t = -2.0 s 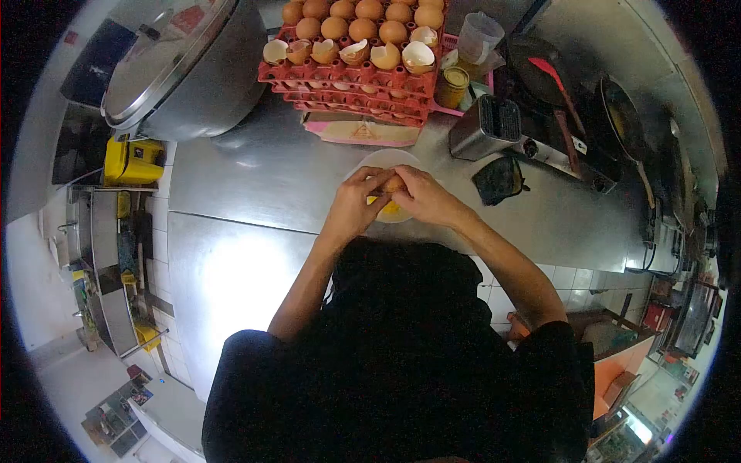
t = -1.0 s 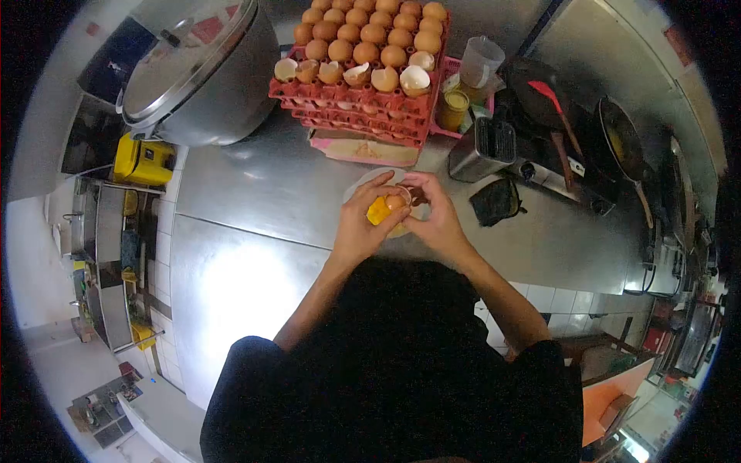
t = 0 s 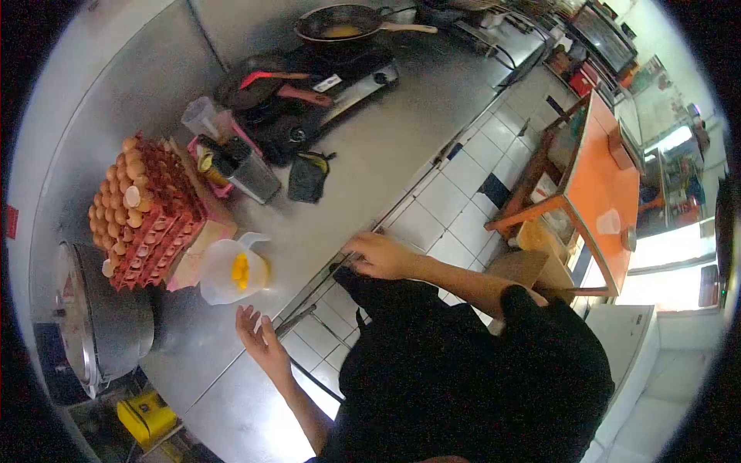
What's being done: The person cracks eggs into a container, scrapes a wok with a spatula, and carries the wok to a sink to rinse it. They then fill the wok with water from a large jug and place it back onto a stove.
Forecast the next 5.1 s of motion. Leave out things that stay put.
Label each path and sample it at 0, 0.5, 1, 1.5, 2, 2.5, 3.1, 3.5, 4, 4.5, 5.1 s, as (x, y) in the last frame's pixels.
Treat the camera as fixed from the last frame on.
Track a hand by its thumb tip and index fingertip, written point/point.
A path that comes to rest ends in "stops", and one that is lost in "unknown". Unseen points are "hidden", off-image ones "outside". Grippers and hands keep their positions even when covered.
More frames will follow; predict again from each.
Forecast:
large black wok with wooden handle: hidden hidden hidden outside outside outside outside (528, 0) (568, 49) (592, 105) (604, 179)
long metal spatula: hidden hidden hidden outside outside outside outside (539, 9) (574, 51) (594, 101) (603, 159)
left hand: (265, 319)/(241, 308) (395, 308)/(378, 291) (487, 197)/(477, 183) (532, 102)/(526, 93) (571, 53)/(567, 48) (533, 8)/(534, 11) (539, 10)/(539, 11) (567, 26)/(566, 26) (597, 60)/(596, 63) (607, 90)/(607, 94) (610, 121)/(611, 126)
right hand: (356, 268)/(348, 251) (518, 310)/(518, 308) (569, 211)/(567, 210) (569, 177)/(566, 181) (591, 128)/(590, 131) (577, 58)/(576, 58) (560, 25)/(557, 27) (555, 2)/outside (555, 40)/(552, 42) (583, 104)/(581, 105) (598, 180)/(596, 182)

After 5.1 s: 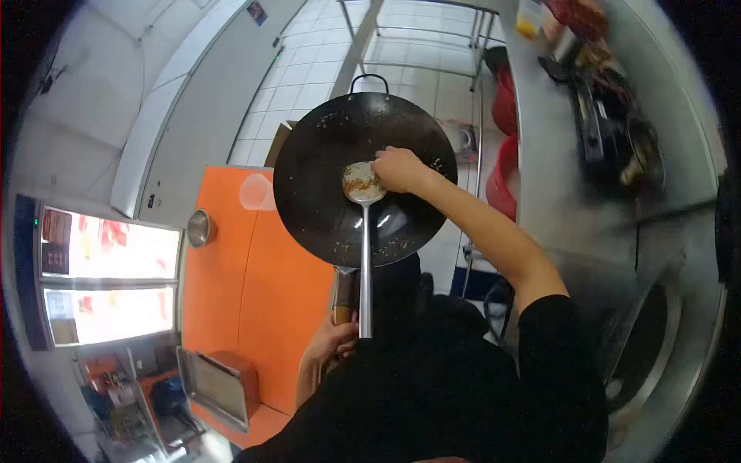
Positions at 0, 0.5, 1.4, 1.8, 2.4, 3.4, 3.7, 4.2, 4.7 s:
large black wok with wooden handle: (366, 179) (353, 114) (304, 34) (282, 5) outside outside outside outside outside
long metal spatula: (366, 226) (354, 134) (309, 30) (281, 3) outside outside outside outside outside
left hand: (359, 327)/(351, 322) (356, 198)/(350, 199) (318, 53)/(316, 54) (275, 18)/(273, 20) outside outside outside outside outside
right hand: (381, 171)/(381, 169) (359, 116)/(360, 114) outside outside outside outside outside outside outside

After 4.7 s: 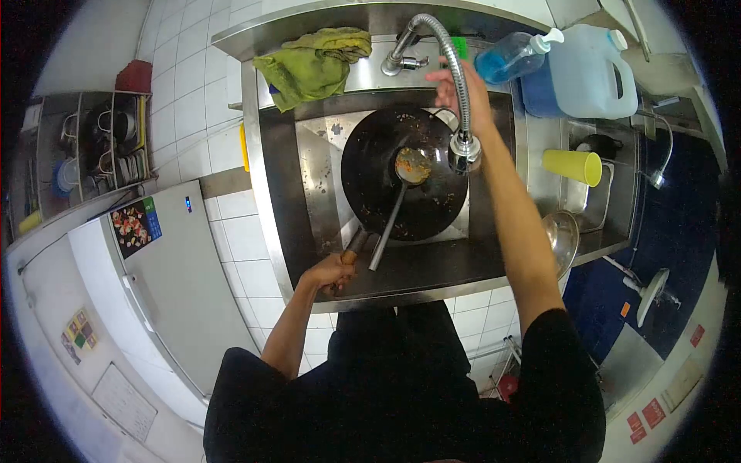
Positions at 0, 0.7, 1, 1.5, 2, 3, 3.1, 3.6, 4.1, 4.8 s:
long metal spatula: (401, 197) (394, 192) (392, 247) (392, 247) (392, 247) hidden hidden hidden hidden hidden
left hand: (355, 271)/(350, 265) (355, 242)/(339, 224) (390, 199)/(383, 177) (413, 178)/(415, 177) (344, 219)/(338, 190) (364, 328)/(375, 319) (351, 333)/(358, 323) (403, 412)/(401, 403) outside outside
right hand: (455, 67)/(439, 66) (433, 141)/(424, 141) (446, 143)/(436, 129) (435, 149)/(418, 143) (425, 225)/(433, 221) (366, 412)/(371, 409) (341, 409)/(342, 406) (298, 419)/(298, 418) (327, 439)/(327, 436) (373, 460)/(373, 458)

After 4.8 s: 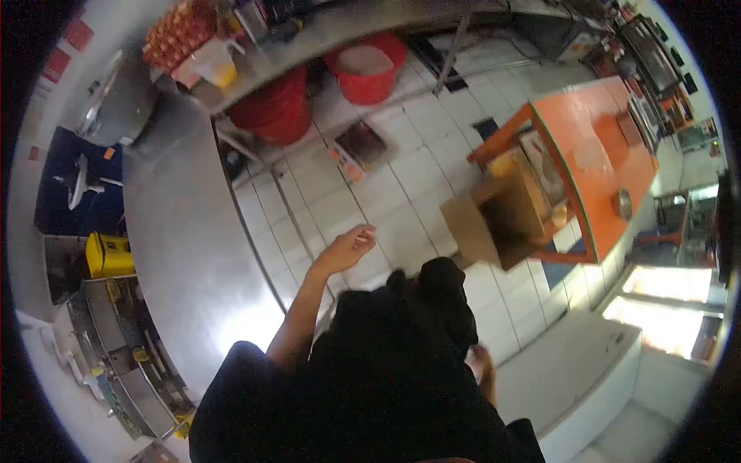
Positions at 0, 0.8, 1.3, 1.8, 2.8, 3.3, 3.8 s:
small black two-handled wok: hidden outside outside outside (219, 242) (218, 419) (207, 440)
left hand: (373, 243)/(373, 231) (380, 145)/(378, 147) (404, 100)/(399, 109) (496, 117)/(487, 124) (435, 388)/(427, 395) (476, 373)/(477, 370) outside
right hand: (464, 349)/(463, 345) (459, 5)/(456, 4) outside outside (248, 164)/(247, 173) (218, 395)/(222, 393) (211, 427)/(214, 424)

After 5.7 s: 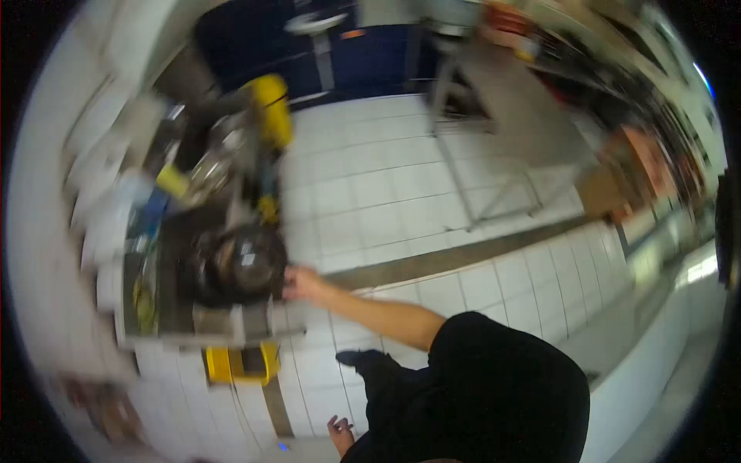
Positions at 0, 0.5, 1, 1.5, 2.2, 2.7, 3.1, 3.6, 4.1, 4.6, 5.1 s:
small black two-handled wok: (251, 264) (576, 218) (651, 268) (670, 259) (688, 227) (693, 209) (690, 204) (681, 212) (675, 223) (673, 229) (670, 231)
large blue water jug: hidden hidden hidden hidden (675, 260) (675, 260) (675, 260) (675, 260) (678, 252) (676, 245) (673, 247)
left hand: (346, 420)/(338, 416) (561, 274)/(551, 269) (625, 199)/(622, 198) (613, 200)/(609, 199) (684, 216)/(682, 218) (692, 213)/(691, 213) (689, 205)/(688, 205) (681, 212)/(680, 211) (675, 218)/(674, 218) (671, 223)/(671, 224) (669, 224)/(668, 224)
right hand: (285, 267)/(285, 271) (583, 256)/(578, 256) (648, 288)/(648, 291) (668, 270)/(667, 272) (688, 235)/(687, 237) (692, 215)/(691, 216) (691, 220)/(690, 222) (682, 252)/(681, 258) (683, 247)/(684, 251) (676, 235)/(677, 236) (671, 234)/(672, 236)

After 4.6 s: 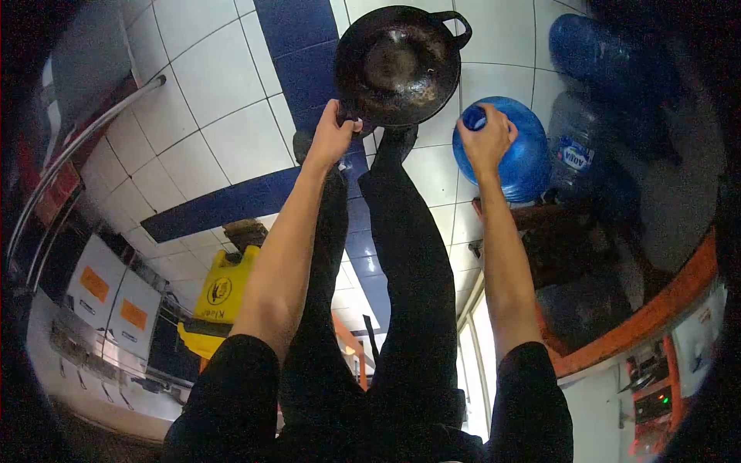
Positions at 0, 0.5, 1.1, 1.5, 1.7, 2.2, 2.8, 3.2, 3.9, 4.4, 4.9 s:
small black two-handled wok: (397, 65) (392, 53) (388, 47) (388, 48) (388, 48) (389, 48) (388, 52) (387, 52) (386, 53) (385, 55) (418, 60)
large blue water jug: (502, 146) (492, 124) (490, 117) (489, 117) (489, 117) (489, 117) (488, 118) (488, 118) (487, 120) (486, 122) (500, 137)
left hand: (351, 121)/(349, 106) (345, 101)/(336, 77) (342, 89)/(336, 65) (342, 89)/(335, 66) (343, 89)/(335, 66) (343, 88)/(336, 65) (343, 91)/(335, 69) (343, 92)/(335, 71) (342, 92)/(334, 71) (342, 96)/(333, 74) (363, 106)/(355, 78)
right hand: (463, 117)/(480, 107) (418, 76)/(434, 65) (414, 69)/(429, 56) (414, 69)/(428, 55) (417, 69)/(428, 56) (413, 69)/(428, 52) (412, 68)/(427, 53) (413, 70)/(427, 54) (411, 70)/(426, 55) (412, 73)/(426, 59) (456, 89)/(474, 80)

